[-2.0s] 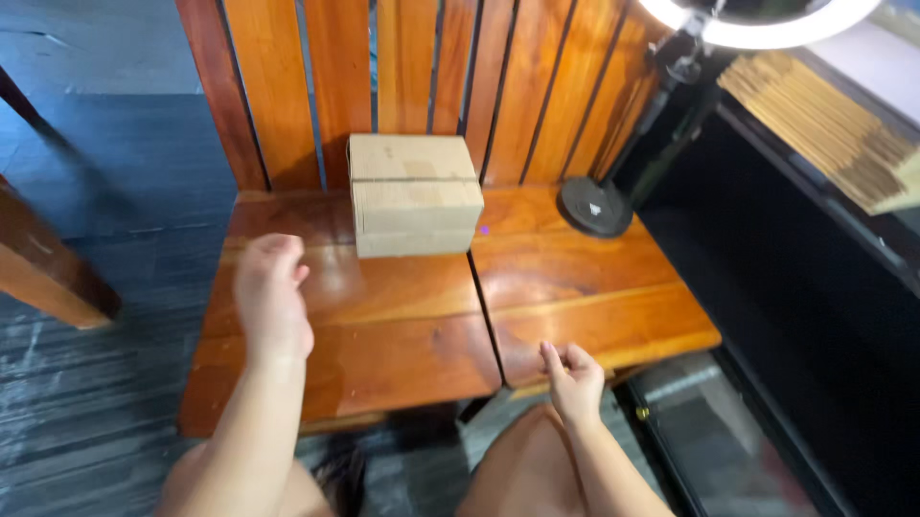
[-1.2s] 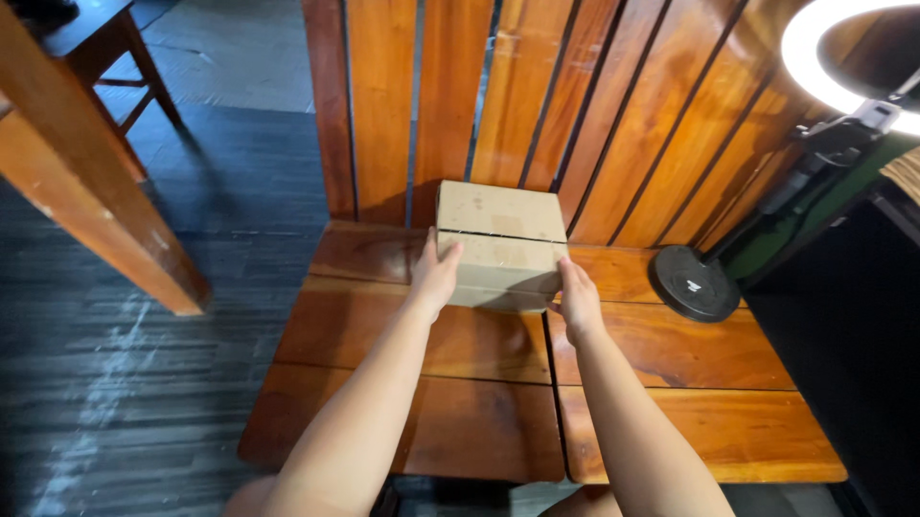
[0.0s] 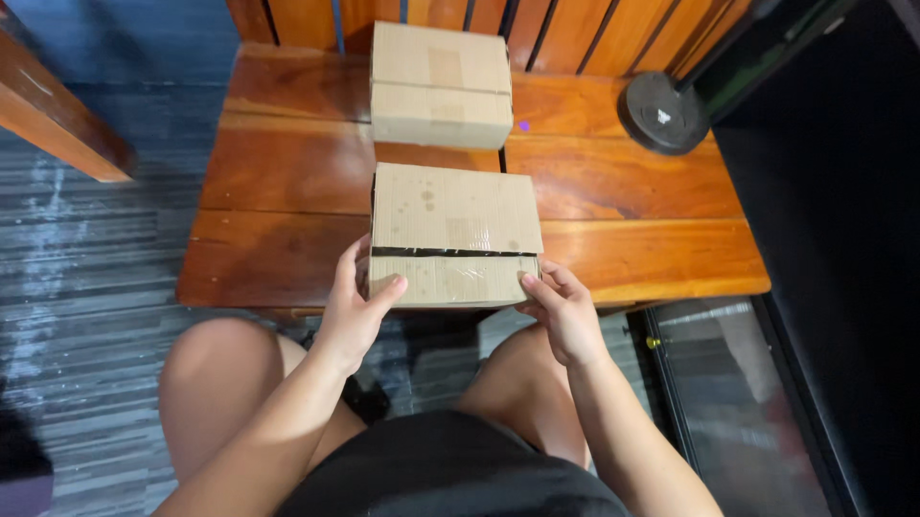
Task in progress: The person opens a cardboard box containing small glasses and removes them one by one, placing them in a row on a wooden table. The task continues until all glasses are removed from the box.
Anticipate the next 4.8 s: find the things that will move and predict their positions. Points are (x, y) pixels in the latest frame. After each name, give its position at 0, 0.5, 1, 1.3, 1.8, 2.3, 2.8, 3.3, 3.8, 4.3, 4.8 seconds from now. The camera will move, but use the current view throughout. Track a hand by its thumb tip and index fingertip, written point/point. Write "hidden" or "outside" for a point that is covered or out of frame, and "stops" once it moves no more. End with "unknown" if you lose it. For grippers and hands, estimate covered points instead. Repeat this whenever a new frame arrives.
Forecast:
left hand: (408, 276)/(369, 238) (411, 288)/(370, 250) (403, 281)/(379, 250) (416, 181)/(405, 152) (398, 126)/(398, 123) (401, 133)/(394, 136) (383, 158)/(387, 152) (371, 165)/(387, 170) (383, 138)/(379, 140) (382, 116)/(384, 120) (397, 112)/(392, 131)
right hand: (527, 277)/(532, 264) (521, 285)/(529, 271) (508, 298)/(528, 260) (508, 301)/(530, 263) (507, 303)/(531, 264) (512, 318)/(533, 266) (519, 319)/(532, 268) (522, 322)/(530, 271) (529, 154)/(524, 148) (522, 125)/(517, 133) (520, 121)/(514, 140)

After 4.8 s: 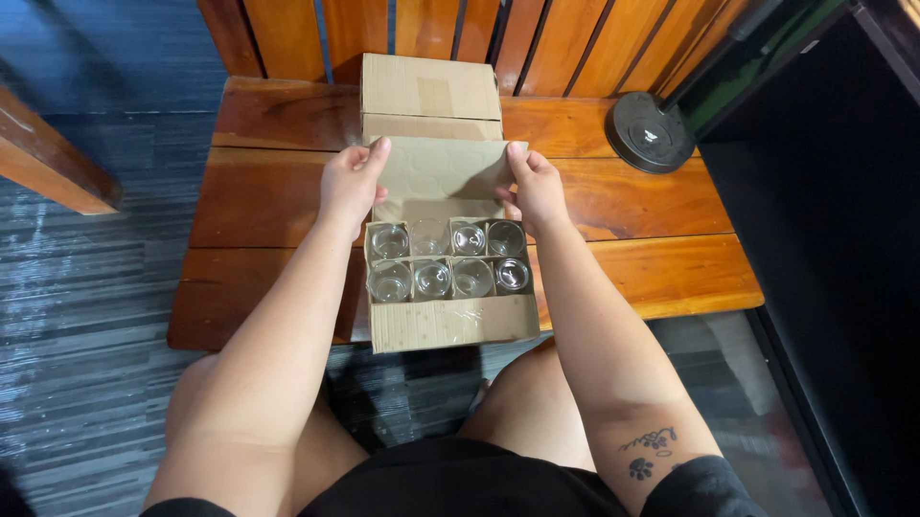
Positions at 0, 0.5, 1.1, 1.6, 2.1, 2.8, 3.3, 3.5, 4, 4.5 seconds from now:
left hand: (388, 140)/(384, 159) (385, 156)/(368, 169) (364, 169)/(376, 181) (362, 193)/(369, 192) (378, 309)/(356, 283) (374, 323)/(382, 313) (373, 398)/(366, 389) (388, 414)/(387, 411) (396, 407)/(386, 382) (441, 340)/(441, 317)
right hand: (510, 144)/(504, 163) (500, 170)/(502, 163) (518, 214)/(527, 204) (524, 315)/(534, 289) (526, 324)/(539, 304) (546, 295)/(537, 301) (521, 390)/(535, 382) (508, 396)/(514, 383) (496, 388)/(504, 362) (507, 340)/(517, 310)

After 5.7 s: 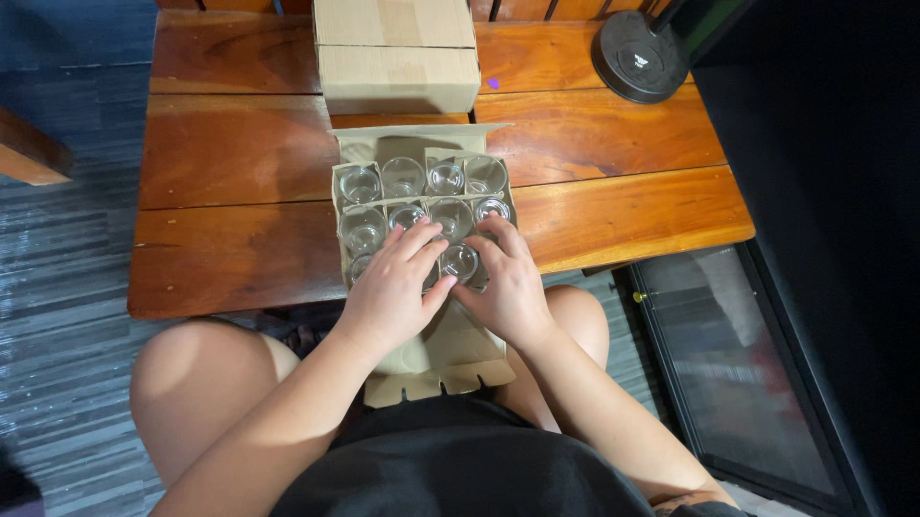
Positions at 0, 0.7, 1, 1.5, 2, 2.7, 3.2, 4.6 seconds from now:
small clear glass: (457, 263) (456, 263) (460, 260) (579, 225) (668, 187) (704, 116) (706, 103) (708, 101)
left hand: (454, 279)/(444, 245) (454, 283)/(443, 246) (466, 265)/(464, 239) (561, 214)/(565, 222) (672, 197)/(640, 175) (702, 132)/(686, 114) (703, 140)/(683, 110) (482, 265)/(486, 241)
right hand: (451, 283)/(466, 243) (458, 282)/(464, 245) (462, 276)/(478, 240) (559, 255)/(610, 201) (647, 203)/(695, 186) (681, 120)/(718, 110) (676, 116)/(712, 104) (515, 277)/(523, 235)

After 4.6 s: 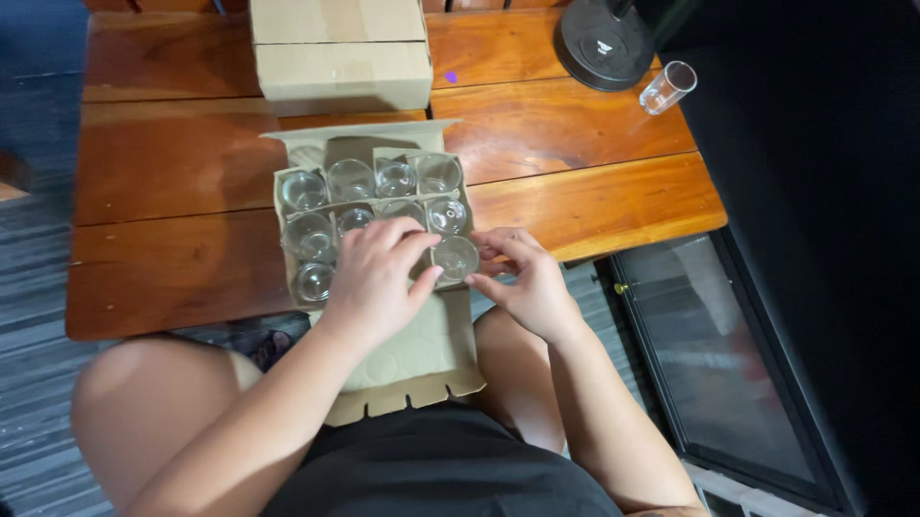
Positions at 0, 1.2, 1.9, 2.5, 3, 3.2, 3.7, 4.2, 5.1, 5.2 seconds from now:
small clear glass: (454, 258) (456, 258) (454, 259) (454, 259) (454, 259) (454, 258) (452, 257) (454, 256) (460, 247) (467, 240)
left hand: (433, 269)/(436, 244) (437, 278)/(435, 240) (439, 277)/(437, 240) (440, 277)/(436, 241) (439, 278)/(434, 242) (438, 278)/(433, 243) (443, 277)/(433, 243) (442, 279)/(437, 242) (460, 263)/(441, 226) (467, 257)/(451, 217)
right hand: (469, 280)/(475, 235) (455, 287)/(466, 234) (454, 289)/(466, 236) (457, 291)/(467, 237) (461, 290)/(467, 239) (455, 289)/(464, 240) (454, 286)/(464, 241) (480, 272)/(469, 239) (466, 276)/(475, 221) (470, 269)/(482, 216)

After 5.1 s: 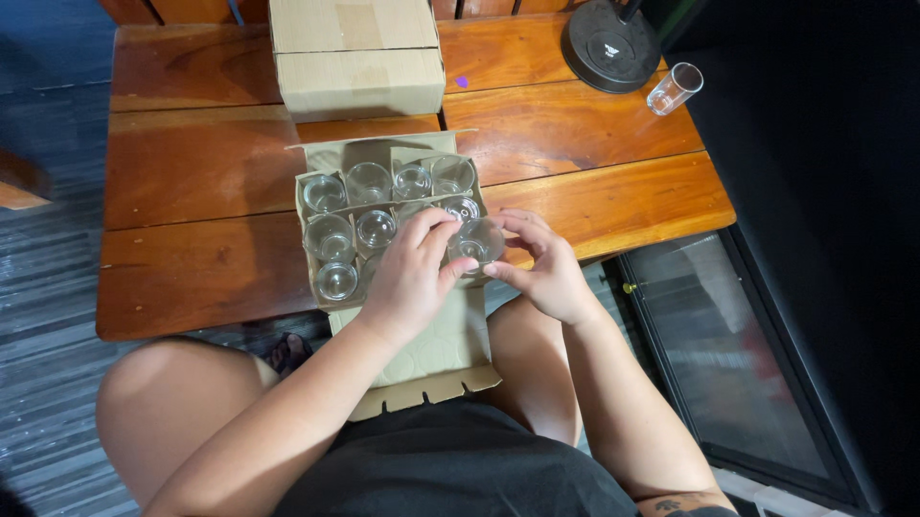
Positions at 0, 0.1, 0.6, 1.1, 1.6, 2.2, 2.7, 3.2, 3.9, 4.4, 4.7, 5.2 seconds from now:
small clear glass: (476, 246) (482, 239) (546, 203) (608, 167) (635, 116) (644, 96) (646, 91) stops
left hand: (475, 261)/(456, 226) (483, 255)/(467, 217) (553, 218)/(537, 177) (611, 178)/(608, 141) (634, 134)/(620, 110) (667, 127)/(637, 95) (664, 124)/(633, 95) (659, 134)/(640, 105) (559, 300)/(573, 261) (369, 273)/(371, 246) (353, 288)/(357, 256) (365, 290)/(362, 249)
right hand: (481, 274)/(489, 221) (485, 267)/(496, 216) (541, 232)/(569, 181) (581, 183)/(620, 157) (624, 123)/(661, 105) (619, 107)/(658, 92) (627, 107)/(662, 96) (619, 111)/(655, 100) (587, 179)/(596, 165) (460, 246)/(460, 225) (410, 279)/(398, 251) (401, 283)/(391, 245)

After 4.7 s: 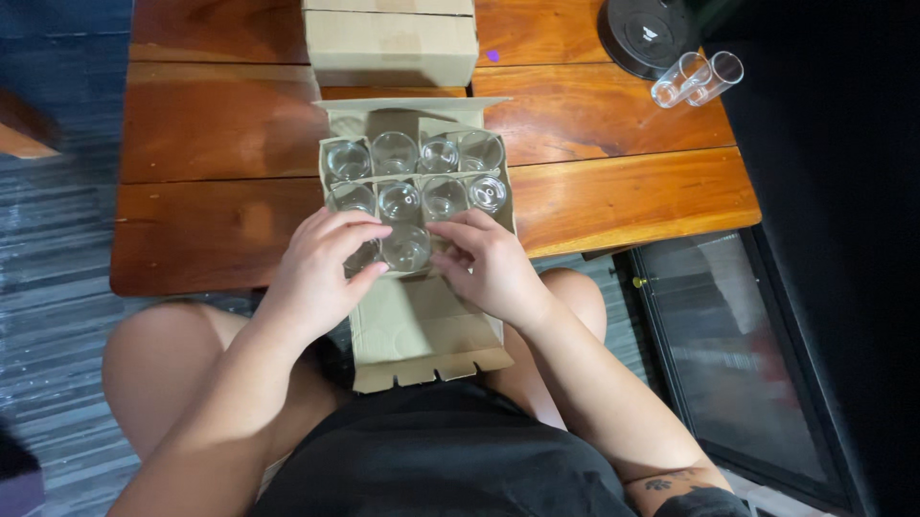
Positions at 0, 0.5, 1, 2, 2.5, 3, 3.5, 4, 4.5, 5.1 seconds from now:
small clear glass: (405, 248) (408, 244) (409, 245) (411, 244) (420, 234) (480, 199) (597, 159) (636, 121) (644, 89) (646, 81)
left hand: (379, 266)/(385, 233) (389, 268)/(389, 226) (393, 273)/(392, 228) (390, 270)/(389, 228) (410, 262)/(403, 209) (480, 224)/(470, 163) (601, 182)/(592, 128) (652, 141)/(629, 112) (657, 111)/(637, 78) (657, 108)/(640, 71)
right hand: (438, 260)/(428, 231) (428, 263)/(421, 224) (422, 270)/(422, 225) (425, 270)/(424, 226) (429, 264)/(438, 211) (484, 230)/(501, 176) (567, 195)/(623, 138) (618, 146)/(666, 110) (639, 105)/(673, 82) (647, 100)/(670, 80)

